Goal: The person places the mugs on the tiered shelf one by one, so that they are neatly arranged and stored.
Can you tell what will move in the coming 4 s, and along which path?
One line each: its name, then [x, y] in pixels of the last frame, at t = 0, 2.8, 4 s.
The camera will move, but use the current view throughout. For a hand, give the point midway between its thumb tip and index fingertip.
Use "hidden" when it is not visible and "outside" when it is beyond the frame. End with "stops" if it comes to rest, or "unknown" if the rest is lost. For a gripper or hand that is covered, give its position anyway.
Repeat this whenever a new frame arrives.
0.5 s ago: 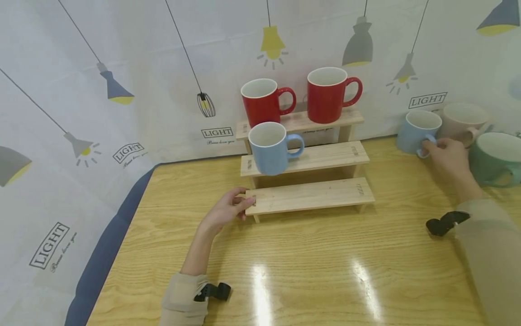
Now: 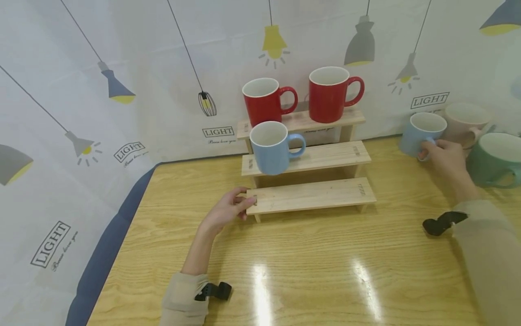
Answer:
light blue mug: [422, 135] hidden [343, 142]

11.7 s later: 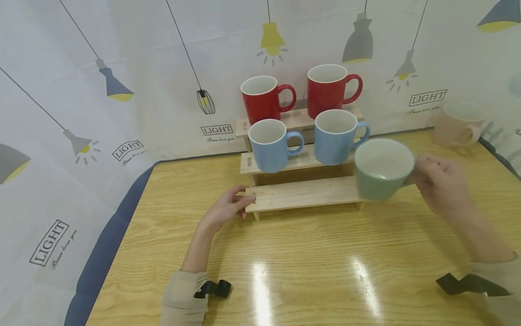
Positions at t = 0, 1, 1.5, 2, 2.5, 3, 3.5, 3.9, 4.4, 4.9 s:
green mug: [383, 168] [303, 190] [282, 191] [277, 188] stops
right hand: [407, 169] [331, 184] [311, 186] [305, 185] [303, 185] [303, 182] [310, 177] [328, 173] [359, 163] [400, 149]

